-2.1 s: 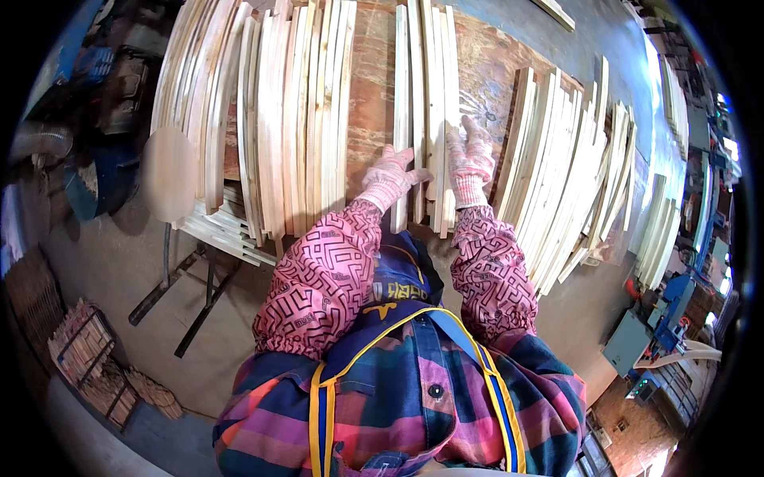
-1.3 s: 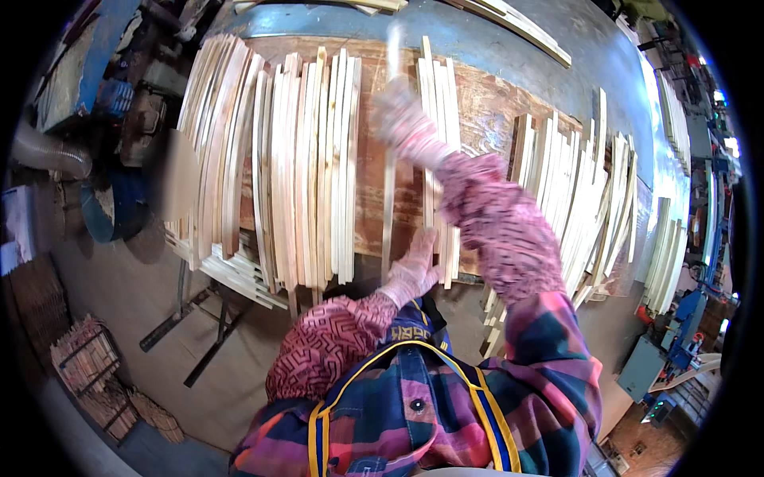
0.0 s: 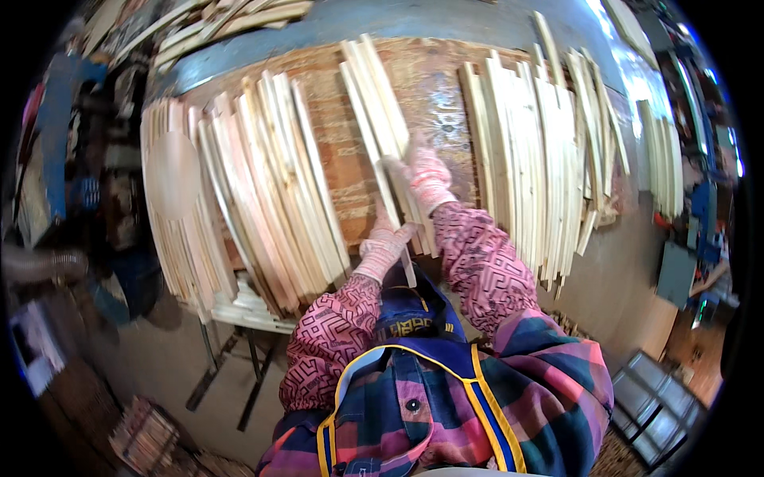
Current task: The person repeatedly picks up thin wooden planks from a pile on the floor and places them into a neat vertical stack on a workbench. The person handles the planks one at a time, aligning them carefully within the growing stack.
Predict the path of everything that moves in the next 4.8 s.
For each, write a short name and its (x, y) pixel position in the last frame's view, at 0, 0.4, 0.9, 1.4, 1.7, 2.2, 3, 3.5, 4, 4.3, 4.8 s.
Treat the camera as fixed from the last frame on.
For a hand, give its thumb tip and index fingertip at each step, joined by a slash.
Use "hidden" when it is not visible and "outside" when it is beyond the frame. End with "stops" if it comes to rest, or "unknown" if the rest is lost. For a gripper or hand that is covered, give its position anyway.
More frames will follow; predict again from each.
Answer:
thin pale wooden plank: (374, 157) (317, 185) (318, 174) (318, 174) (318, 174) hidden hidden hidden hidden hidden hidden
small bundle of pale planks: (389, 137) (410, 137) (558, 172) hidden hidden hidden hidden hidden hidden hidden hidden
yellowish wooden plank: hidden hidden hidden (233, 24) (229, 24) (264, 54) (266, 80) (276, 79) (283, 19) (335, 61) (315, 107)
curved pale wooden plank: hidden hidden hidden hidden hidden hidden (284, 17) (280, 18) outside (344, 45) (324, 100)
thin pale wooden plank: hidden hidden hidden hidden hidden outside (378, 6) outside stops
thin pale wooden plank: hidden hidden hidden hidden hidden hidden (405, 11) (438, 15) (438, 15) (438, 15) (434, 24)
left hand: (415, 225)/(378, 198) (392, 222)/(374, 193) (403, 219)/(389, 195) (391, 195)/(366, 180) (377, 207)/(343, 195) (303, 72)/(307, 70) (321, 114)/(314, 110) (328, 115)/(311, 114) (328, 89)/(291, 82) (388, 113)/(339, 91) (351, 196)/(314, 171)
right hand: (388, 161)/(417, 142) (394, 159)/(424, 133) (549, 195)/(581, 174) (387, 65)/(388, 39) (302, 23)/(298, 5) (300, 15)/(303, 4) (396, 19)/(387, 18) (319, 34)/(316, 12) (307, 12)/outside (332, 48)/(337, 40) (410, 31)/(448, 24)

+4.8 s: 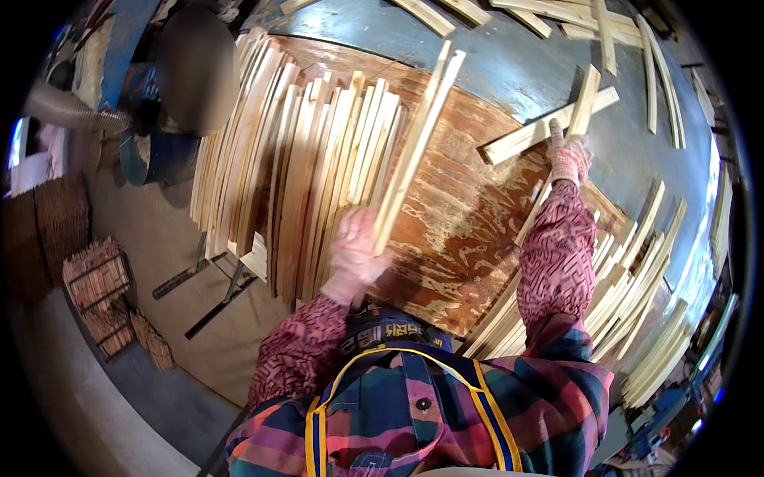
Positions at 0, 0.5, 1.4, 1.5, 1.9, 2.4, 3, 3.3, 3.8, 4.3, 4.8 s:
yellowish wooden plank: (411, 143) (370, 191) (370, 191) (370, 191) hidden hidden hidden hidden hidden hidden hidden
curved pale wooden plank: (421, 149) (378, 198) (378, 198) (378, 198) hidden hidden hidden hidden hidden hidden hidden
thin pale wooden plank: (549, 126) (526, 133) (442, 170) (442, 174) (413, 148) (412, 152) (411, 153) (414, 154) (418, 130) (418, 155) (418, 155)
thin pale wooden plank: (571, 143) (524, 158) (468, 192) (450, 175) (421, 148) (420, 155) (418, 162) (420, 161) (428, 136) (427, 161) (427, 161)
pinkish wooden plank: hidden hidden hidden hidden (410, 2) (435, 17) (460, 176) (430, 156) (436, 126) (437, 153) (437, 153)
thin pale wooden plank: hidden hidden hidden hidden outside (453, 12) (488, 167) (465, 158) (445, 127) (445, 154) (445, 154)
thin pale wooden plank: hidden hidden hidden hidden hidden hidden hidden outside outside (545, 114) (453, 163)
left hand: (390, 248)/(372, 206) (376, 235)/(354, 212) (434, 241)/(424, 208) (439, 247)/(413, 200) (416, 249)/(394, 218) (415, 252)/(394, 221) (458, 234)/(448, 214) (433, 226)/(411, 191) (431, 221)/(418, 186) (431, 219)/(413, 179) (446, 235)/(420, 189)
right hand: (546, 123)/(582, 139) (534, 136)/(534, 128) (466, 165)/(472, 169) (440, 165)/(448, 170) (435, 39)/(462, 7) (486, 72)/(504, 50) (469, 265)/(471, 232) (431, 266)/(447, 244) outside (509, 191)/(501, 180) (414, 286)/(442, 256)

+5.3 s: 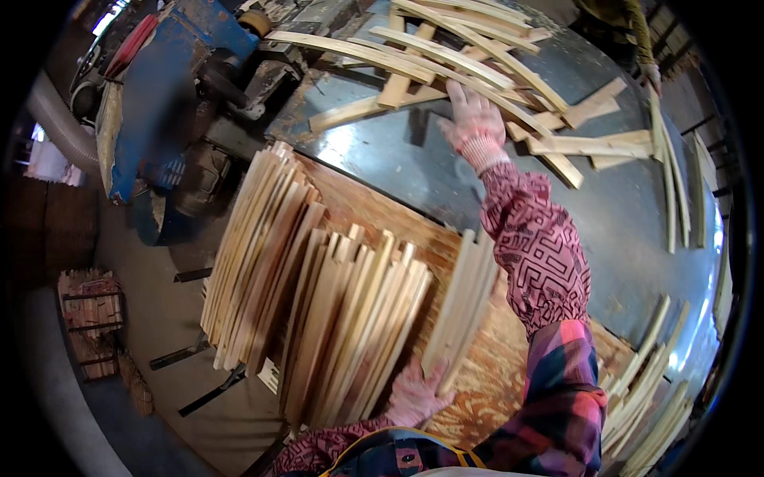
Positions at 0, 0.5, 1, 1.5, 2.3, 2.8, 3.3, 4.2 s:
long curved wooden plank: (352, 50) (398, 50) (568, 282) (512, 366) (622, 434) (637, 408) hidden hidden
long curved wooden plank: (460, 81) (473, 85) (539, 389) (477, 449) (621, 445) (642, 415) hidden hidden
tan wooden plank: hidden hidden hidden hidden hidden (608, 162) (593, 153) (534, 393)
yellowish wooden plank: hidden hidden hidden hidden hidden (522, 129) (517, 124) (520, 434)
left hand: (454, 395)/(444, 359) (454, 397)/(448, 364) (473, 382)/(475, 354) (500, 352)/(498, 344) (457, 377)/(440, 336) (442, 401)/(428, 367) (433, 412)/(423, 381) (525, 421)/(528, 413)
right hand: (445, 122)/(455, 85) (482, 97)/(486, 83) (552, 366)/(533, 364) (466, 464)/(454, 444) (588, 461)/(614, 459) (543, 270)/(569, 240) (523, 132)/(533, 126) (506, 451)/(538, 445)

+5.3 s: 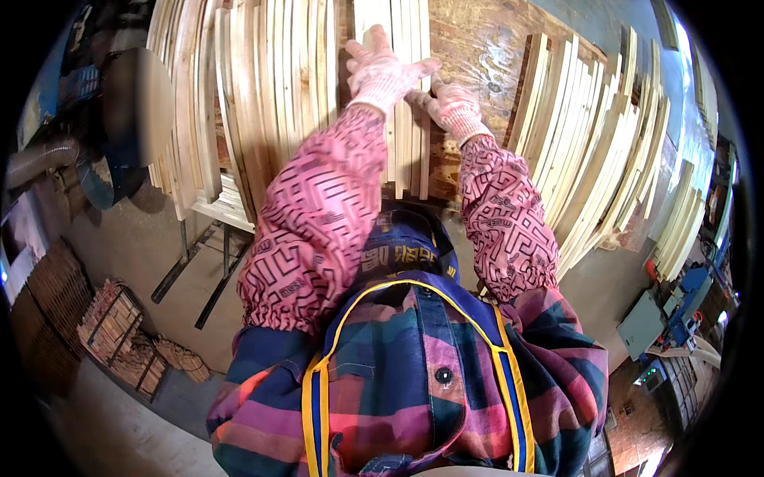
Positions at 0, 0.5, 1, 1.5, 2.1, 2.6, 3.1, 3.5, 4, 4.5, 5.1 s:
bundle of pale planks: (394, 83) (415, 123) (452, 137) (451, 135) (461, 115) (476, 67) (459, 121) (445, 123) (456, 74) (590, 164) (574, 160)
thin pale wooden plank: hidden hidden (417, 123) (424, 130) outside (347, 86) stops
left hand: (430, 66)/(369, 31) (429, 77)/(378, 38) (424, 115)/(413, 90) (434, 152)/(424, 119) (447, 161)/(422, 120) (476, 170)/(456, 126) (462, 111)/(463, 88) (415, 127)/(411, 108) (413, 134)/(415, 126) (516, 189)/(515, 153) (531, 227)/(536, 172)
right hand: (414, 93)/(439, 74) (406, 123)/(456, 99) (450, 163)/(481, 140) (450, 159)/(472, 143) (521, 26)/outside (376, 88)/(366, 55) (502, 133)/(503, 129) (466, 125)/(482, 120) (425, 121)/(478, 93) (551, 179)/(602, 178) (592, 194)/(592, 203)

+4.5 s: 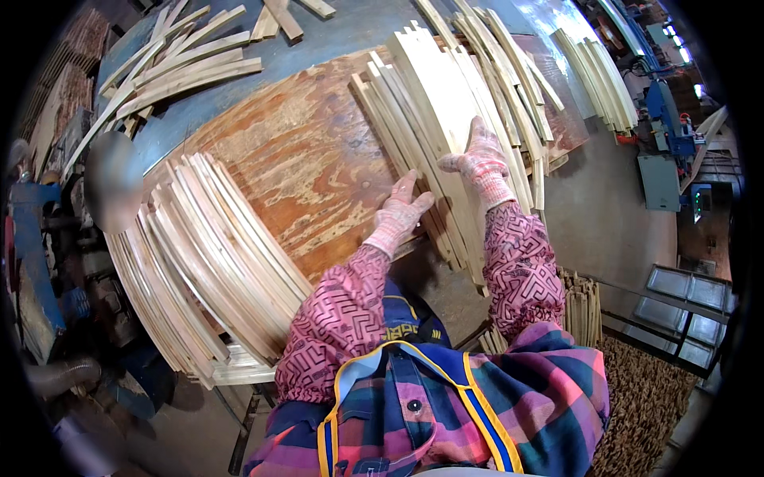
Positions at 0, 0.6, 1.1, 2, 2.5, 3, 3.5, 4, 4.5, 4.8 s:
bundle of pale planks: (451, 125) (454, 135) (418, 109) hidden hidden hidden hidden hidden hidden hidden
curved pale wooden plank: hidden hidden (188, 84) (222, 141) (255, 160) (256, 174) (254, 185) stops
curved pale wooden plank: hidden hidden (188, 75) (181, 83) (262, 102) (263, 171) (265, 184) stops
tan wooden plank: hidden hidden hidden hidden hidden (206, 84) (215, 87) (249, 145) (261, 164) (263, 175)
curved pale wooden plank: hidden hidden hidden hidden hidden hidden (185, 70) (178, 81) (281, 83) (281, 164)
left hand: (430, 199)/(410, 175) (466, 213)/(438, 172) (341, 163)/(330, 155) (255, 148)/(254, 147) (317, 200)/(292, 198) (316, 217)/(278, 210) (242, 111)/(246, 112) (305, 191)/(278, 183) (315, 213)/(283, 196) (308, 185)/(267, 182)
right hand: (442, 166)/(480, 123) (494, 141)/(506, 147) (323, 49)/(322, 33) (229, 87)/(216, 69) (274, 96)/(275, 109) (248, 78)/(240, 50) (256, 85)/(256, 87) (236, 73)/(232, 57) (332, 84)/(327, 101) (339, 212)/(326, 195)

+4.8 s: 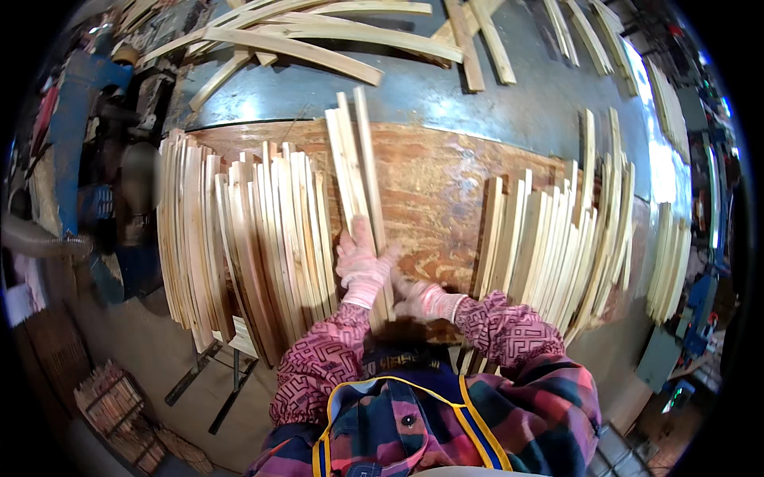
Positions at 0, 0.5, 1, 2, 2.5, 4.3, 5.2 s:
curved pale wooden plank: (375, 197) (361, 205) stops
curved pale wooden plank: (298, 50) (323, 53) (340, 127) (370, 206) stops
long curved wooden plank: (364, 33) (364, 33) (356, 31) (505, 164) (602, 238) stops
curved pale wooden plank: hidden hidden hidden hidden hidden (406, 173) (378, 189)
curved pale wooden plank: hidden hidden hidden hidden hidden (426, 172) (455, 214)
left hand: (393, 250)/(357, 220) (380, 238)/(362, 208) (376, 164)/(385, 161) (458, 325)/(454, 277) (382, 270)/(365, 239) (416, 235)/(430, 222) (397, 256)/(381, 224)
right hand: (407, 295)/(403, 268) (389, 102)/(399, 87) (431, 67)/(433, 47) (484, 232)/(507, 200) (524, 113)/(538, 89) (440, 278)/(464, 242) (458, 300)/(450, 279)

